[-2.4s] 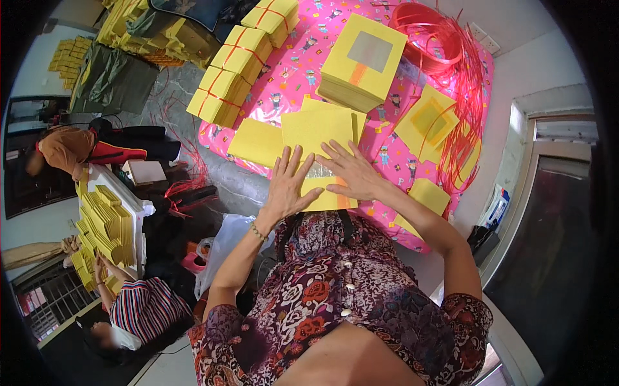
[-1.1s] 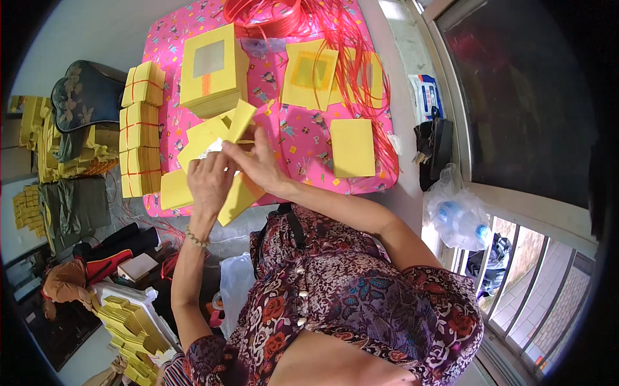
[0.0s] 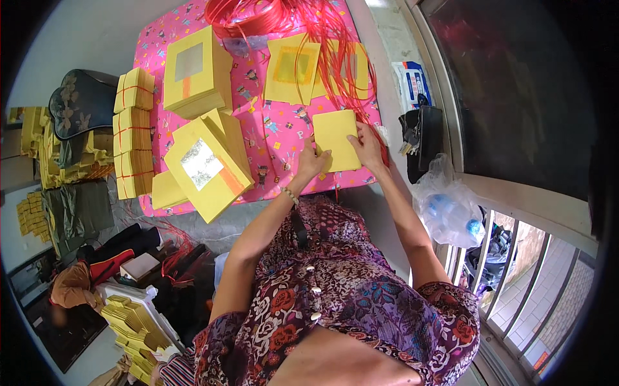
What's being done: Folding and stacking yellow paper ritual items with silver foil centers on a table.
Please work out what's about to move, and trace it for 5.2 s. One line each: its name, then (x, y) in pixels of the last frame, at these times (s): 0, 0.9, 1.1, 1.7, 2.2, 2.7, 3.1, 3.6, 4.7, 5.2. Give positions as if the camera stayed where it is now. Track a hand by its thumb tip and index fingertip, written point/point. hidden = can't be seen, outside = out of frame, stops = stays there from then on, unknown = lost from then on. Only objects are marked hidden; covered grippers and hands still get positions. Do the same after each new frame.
yellow joss paper packet: (337, 140) (335, 141) (332, 141) (325, 142) (292, 152) stops
yellow joss paper packet: (202, 167) (202, 167) (202, 167) (202, 167) (187, 176) (193, 173) (195, 173) (197, 173) (195, 174) (187, 176)
left hand: (328, 152)/(314, 139) (325, 153)/(307, 138) (324, 152)/(305, 138) (315, 153)/(301, 137) (251, 187)/(241, 177) (248, 198)/(236, 185) (251, 199)/(237, 185) (253, 198)/(238, 184) (238, 189)/(236, 185) (242, 192)/(236, 184)
right hand: (348, 137)/(355, 123) (341, 139)/(348, 125) (340, 139)/(349, 126) (341, 128)/(352, 111) (267, 172)/(259, 161) (269, 181)/(259, 173) (264, 177)/(265, 170) (264, 174)/(266, 166) (275, 181)/(264, 164) (256, 174)/(258, 165)

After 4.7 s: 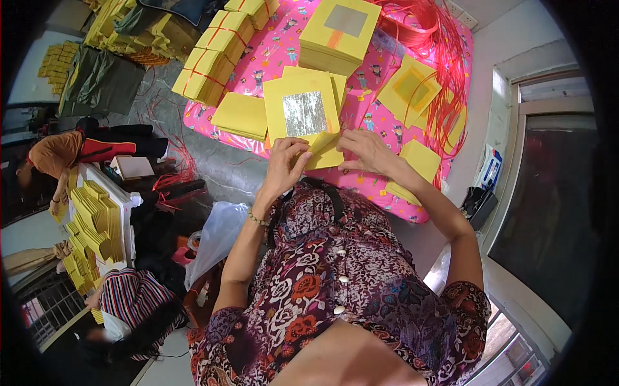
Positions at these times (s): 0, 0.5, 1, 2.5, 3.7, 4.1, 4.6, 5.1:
left hand: (308, 154)/(306, 149) (313, 159)/(309, 149) (308, 164)/(312, 146) (317, 148)/(318, 119) (323, 149)/(316, 114) stops
right hand: (343, 169)/(345, 148) (338, 153)/(343, 146) (342, 119)/(344, 116) (335, 115)/(338, 116) (298, 91)/(297, 86) (297, 97)/(295, 88) stops

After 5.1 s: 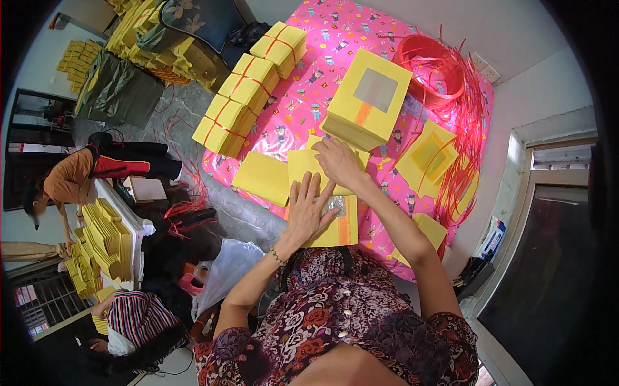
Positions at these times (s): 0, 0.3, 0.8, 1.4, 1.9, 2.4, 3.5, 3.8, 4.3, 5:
yellow joss paper packet: (321, 173) (321, 173) (321, 173) (321, 172) (321, 171) (321, 171) (322, 167) (321, 161) (336, 151) (411, 215)
left hand: (337, 210)/(332, 180) (339, 213)/(330, 182) (343, 217)/(328, 182) (340, 222)/(325, 186) (338, 224)/(326, 184) (322, 222)/(317, 187) (312, 207)/(309, 181) (310, 190)/(309, 173) (312, 167)/(329, 157) (404, 210)/(401, 194)
right hand: (318, 157)/(317, 149) (319, 157)/(317, 149) (318, 158)/(317, 149) (335, 214)/(331, 187) (337, 219)/(332, 187) (333, 220)/(330, 189) (336, 207)/(333, 182) (336, 187)/(334, 172) (354, 172)/(374, 151) (426, 213)/(425, 205)

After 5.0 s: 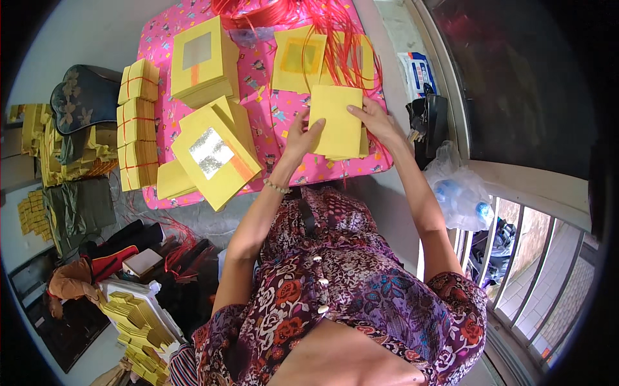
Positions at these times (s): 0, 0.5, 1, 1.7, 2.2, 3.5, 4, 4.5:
yellow joss paper packet: (336, 121) (343, 129) (338, 133) (328, 134) (311, 133) (330, 138) stops
stack of folded yellow papers: (348, 143) (348, 143) (344, 134) (336, 134) (326, 131) (330, 139) stops
left hand: (322, 121)/(313, 109) (334, 132)/(322, 122) (325, 137)/(312, 124) (319, 135)/(314, 132) (306, 142)/(315, 134) (324, 145)/(312, 135) (323, 146)/(303, 128) (257, 185)/(248, 176)
right hand: (348, 108)/(343, 101) (351, 120)/(360, 109) (346, 123)/(360, 118) (333, 141)/(347, 138) (321, 151)/(342, 134) (339, 144)/(343, 138) (341, 126)/(355, 107) (268, 171)/(257, 161)

